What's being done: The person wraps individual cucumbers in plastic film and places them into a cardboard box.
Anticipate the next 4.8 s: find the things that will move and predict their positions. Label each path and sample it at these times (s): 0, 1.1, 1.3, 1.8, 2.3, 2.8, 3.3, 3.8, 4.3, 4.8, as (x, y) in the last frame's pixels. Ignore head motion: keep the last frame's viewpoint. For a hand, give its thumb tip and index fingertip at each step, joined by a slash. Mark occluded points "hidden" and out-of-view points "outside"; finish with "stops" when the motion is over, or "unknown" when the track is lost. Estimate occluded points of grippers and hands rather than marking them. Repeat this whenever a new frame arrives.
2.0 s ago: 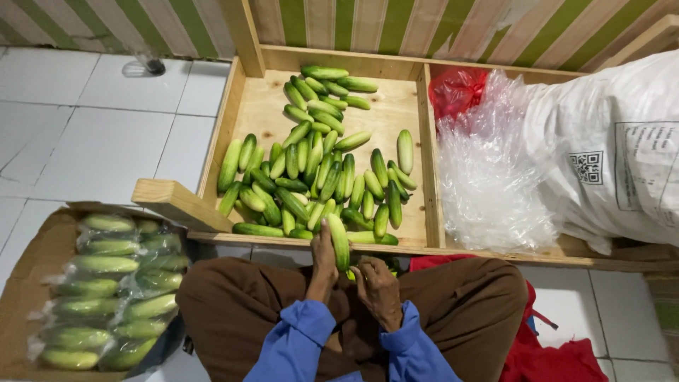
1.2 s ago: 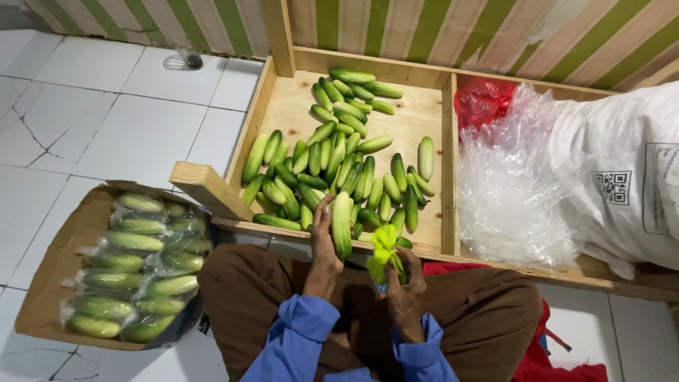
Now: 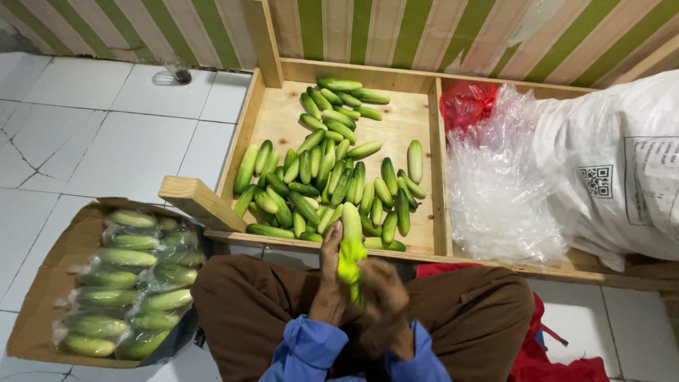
pale green cucumber: (351, 231) (350, 239) (358, 261) (362, 240) (352, 228) (364, 225) (394, 224) (443, 236) (456, 207) (458, 211)
yellow-green cloth: (351, 263) (343, 265) (360, 225) (369, 290) (372, 278) (376, 273) stops
left hand: (342, 224)/(349, 220) (338, 232)/(349, 224) (362, 241)/(363, 228) (348, 231)/(357, 220) (343, 222)/(342, 214) (352, 228)/(355, 230) (383, 217)/(387, 215) (434, 240)/(438, 240) (463, 214)/(456, 213) (463, 217)/(453, 216)
right hand: (373, 303)/(373, 287) (347, 282)/(347, 271) (371, 236)/(370, 229) (374, 238)/(354, 246) (364, 265)/(378, 278) (369, 261)/(381, 240) (412, 240)/(411, 212) (453, 223)/(452, 218) (493, 172)/(501, 162) (497, 184)/(524, 171)

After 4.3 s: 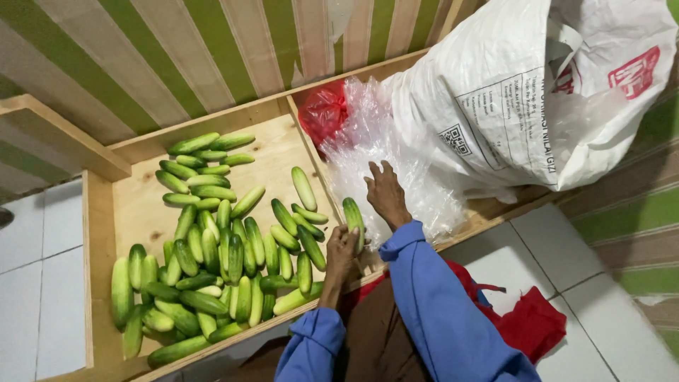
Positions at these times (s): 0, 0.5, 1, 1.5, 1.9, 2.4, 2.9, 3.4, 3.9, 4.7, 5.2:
pale green cucumber: (353, 222) (358, 224) (355, 225) (346, 234) (294, 269) (260, 302) (265, 312) (267, 305) (266, 279) (260, 306) (253, 320)
clear plastic bag: hidden hidden (392, 175) (377, 194) (310, 265) (269, 282) (255, 296) (240, 300) (247, 310) (235, 298) (233, 304)
left hand: (361, 227)/(358, 226) (363, 230)/(357, 230) (363, 231)/(355, 228) (347, 238)/(332, 223) (279, 263)/(293, 249) (252, 295)/(262, 277) (242, 305)/(251, 291) (228, 303)/(239, 284) (254, 301)/(230, 288) (213, 304)/(218, 294) (229, 301)/(238, 302)
right hand: (367, 176)/(370, 163) (381, 181)/(397, 158) (391, 176)/(394, 174) (380, 189)/(371, 177) (320, 255)/(299, 252) (285, 276)/(283, 261) (256, 283)/(254, 276) (252, 307)/(255, 298) (252, 300)/(256, 286) (265, 307)/(259, 287) (254, 342)/(243, 325)

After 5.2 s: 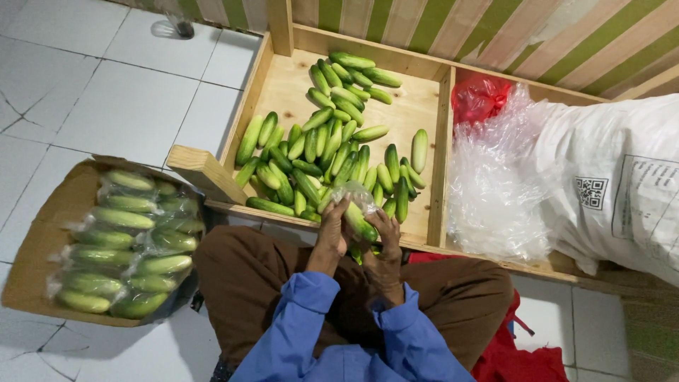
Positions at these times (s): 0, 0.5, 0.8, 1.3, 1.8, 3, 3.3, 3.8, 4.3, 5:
pale green cucumber: (359, 222) (358, 211) (361, 203) (375, 201) (375, 202) (374, 214) (373, 206) (369, 212) (372, 212) (381, 213)
clear plastic bag: (351, 201) (371, 208) (365, 200) (375, 199) (375, 198) (374, 209) (373, 202) (369, 208) (372, 208) (381, 210)
left hand: (343, 197)/(341, 202) (360, 196)/(359, 201) (350, 176)/(357, 191) (369, 191)/(373, 186) (364, 186)/(374, 182) (375, 196)/(370, 191) (374, 187)/(369, 188) (382, 193)/(377, 190) (375, 197)/(376, 197) (383, 194)/(390, 196)
right hand: (358, 237)/(366, 219) (367, 217)/(366, 218) (379, 199)/(375, 203) (387, 198)/(388, 195) (392, 194)/(387, 181) (383, 195)/(382, 190) (383, 196)/(383, 191) (375, 203)/(383, 181) (385, 196)/(389, 191) (387, 201)/(393, 191)

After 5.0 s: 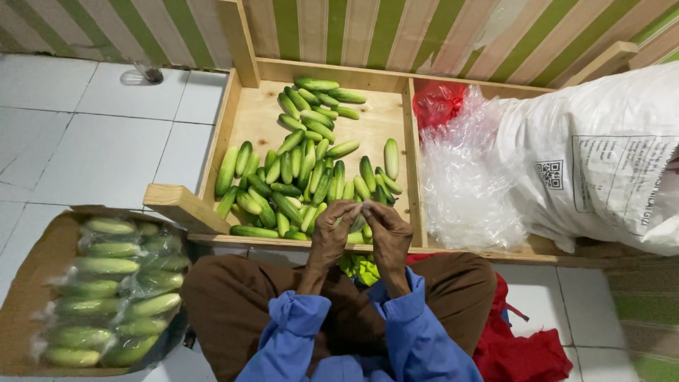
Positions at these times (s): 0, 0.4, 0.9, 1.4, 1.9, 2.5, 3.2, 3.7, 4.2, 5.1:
pale green cucumber: (356, 222) (350, 228) (337, 239) (340, 244) (343, 240) (336, 202) (334, 222) (329, 223) (337, 234) (330, 231)
clear plastic bag: (356, 219) (351, 225) (339, 235) (341, 239) (343, 236) (338, 202) (335, 230) (330, 230) (337, 233) (331, 226)
left hand: (356, 203)/(363, 204) (356, 206)/(351, 206) (354, 211)/(351, 208) (356, 215)/(356, 213) (355, 208)/(355, 209) (330, 206)/(339, 212) (343, 251)/(344, 254) (336, 246)/(334, 250) (342, 226)/(341, 221) (329, 216)/(329, 213)
right hand: (361, 210)/(365, 200) (356, 217)/(360, 201) (348, 219)/(350, 207) (357, 213)/(360, 208) (352, 210)/(352, 201) (346, 188)/(350, 182) (346, 268)/(346, 263) (344, 261)/(345, 257) (342, 224)/(338, 220) (333, 224)/(331, 216)

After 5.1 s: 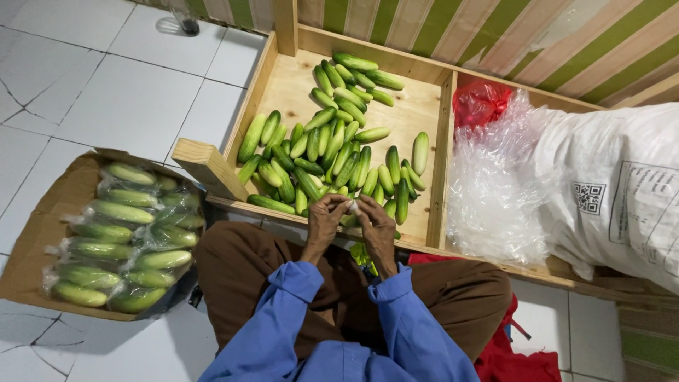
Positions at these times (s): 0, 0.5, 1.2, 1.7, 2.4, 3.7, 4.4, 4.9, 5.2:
pale green cucumber: (350, 216) (353, 218) (346, 219) (344, 216) (338, 212) (275, 200) (116, 217) (114, 196) (132, 204)
clear plastic bag: (352, 211) (353, 214) (347, 215) (345, 213) (338, 207) (274, 198) (116, 217) (114, 196) (132, 204)
left hand: (351, 201)/(351, 198) (353, 208)/(354, 201) (345, 208)/(344, 212) (344, 205)/(346, 209) (339, 197)/(335, 194) (257, 191)/(268, 192) (110, 210)/(126, 210) (95, 199)/(93, 212) (106, 203)/(107, 200)
right hand: (355, 210)/(354, 201) (354, 208)/(353, 210) (350, 217)/(349, 212) (352, 212)/(351, 203) (341, 201)/(343, 197) (294, 206)/(299, 185) (145, 214)/(169, 200) (134, 229)/(167, 208) (128, 230)/(155, 220)

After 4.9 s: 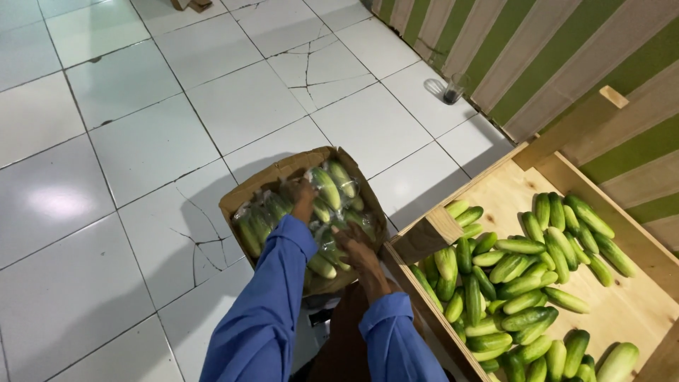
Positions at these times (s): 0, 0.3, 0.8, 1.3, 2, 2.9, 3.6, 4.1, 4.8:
dark green cucumber: (472, 299) (472, 299) (472, 299) (472, 299) (472, 299) (472, 299) (453, 301) (459, 318) (498, 357)
left hand: (306, 177)/(293, 182) (300, 178)/(300, 176) (297, 177)/(294, 182) (300, 178)/(292, 172) (395, 253)/(403, 247) (404, 343)/(379, 335) (403, 334)/(386, 321) (473, 314)/(464, 293) (503, 343)/(506, 329)
right hand: (329, 229)/(349, 224) (327, 228)/(337, 227) (327, 230)/(335, 234) (332, 227)/(339, 227) (411, 252)/(401, 252) (464, 312)/(477, 303) (470, 355)/(486, 351) outside outside

